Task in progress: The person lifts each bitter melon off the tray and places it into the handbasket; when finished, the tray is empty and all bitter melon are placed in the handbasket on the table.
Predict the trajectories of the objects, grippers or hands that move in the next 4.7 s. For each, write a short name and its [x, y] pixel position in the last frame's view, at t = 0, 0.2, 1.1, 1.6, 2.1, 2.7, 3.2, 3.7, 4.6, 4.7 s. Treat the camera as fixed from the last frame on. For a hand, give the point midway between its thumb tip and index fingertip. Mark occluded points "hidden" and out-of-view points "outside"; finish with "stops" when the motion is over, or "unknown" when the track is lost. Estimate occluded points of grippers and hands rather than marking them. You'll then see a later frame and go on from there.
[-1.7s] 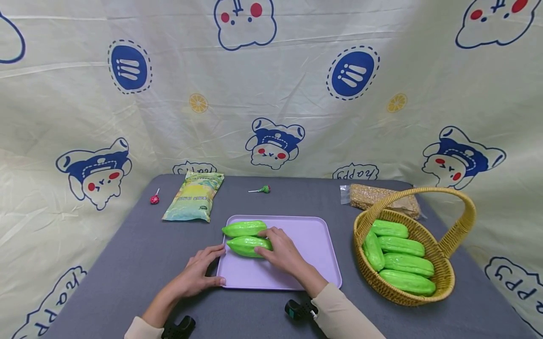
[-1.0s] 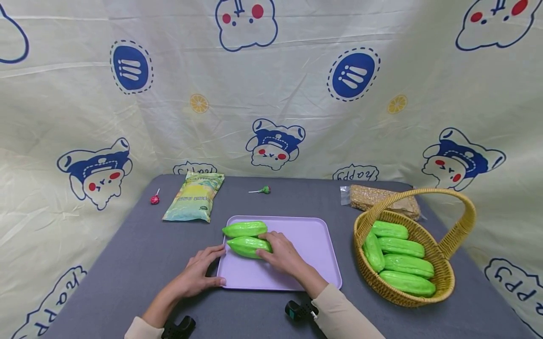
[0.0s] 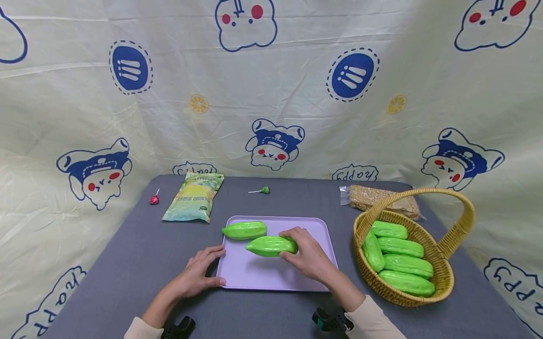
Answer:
green bitter melon: [272, 247] [279, 247] [328, 239] [363, 238] [393, 242] [404, 235] [401, 229] [397, 228] stops
right hand: [289, 244] [295, 244] [343, 240] [378, 239] [406, 240] [417, 233] [413, 227] stops

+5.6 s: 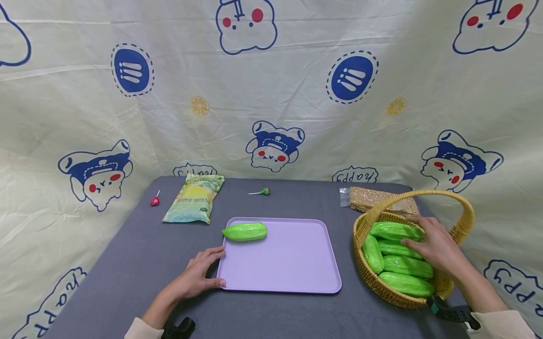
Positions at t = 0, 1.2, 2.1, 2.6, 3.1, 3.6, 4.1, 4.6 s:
right hand: [409, 227] [381, 243] [321, 244] [295, 240] [280, 238] [269, 233] [265, 229] [263, 229]

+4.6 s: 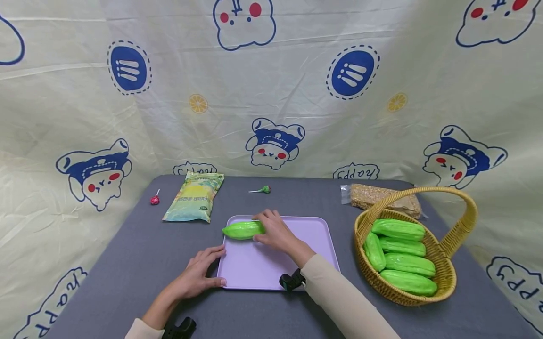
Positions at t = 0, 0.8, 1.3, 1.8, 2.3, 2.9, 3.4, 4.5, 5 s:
green bitter melon: [245, 230] [245, 230] [246, 229] [255, 234] [275, 240] [308, 243] [342, 249] [404, 253] [409, 248]
right hand: [263, 227] [261, 228] [264, 228] [273, 233] [293, 239] [326, 244] [361, 251] [419, 255] [425, 250]

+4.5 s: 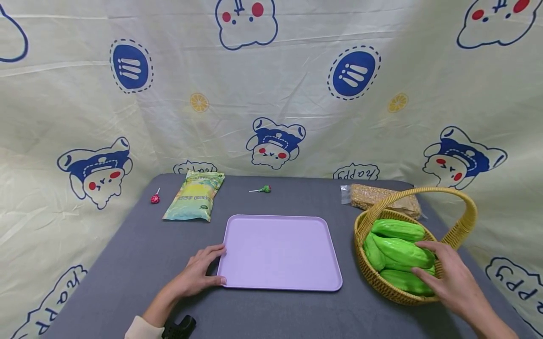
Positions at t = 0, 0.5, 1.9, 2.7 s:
right hand: [419, 255] [425, 250] [414, 243] [414, 244]

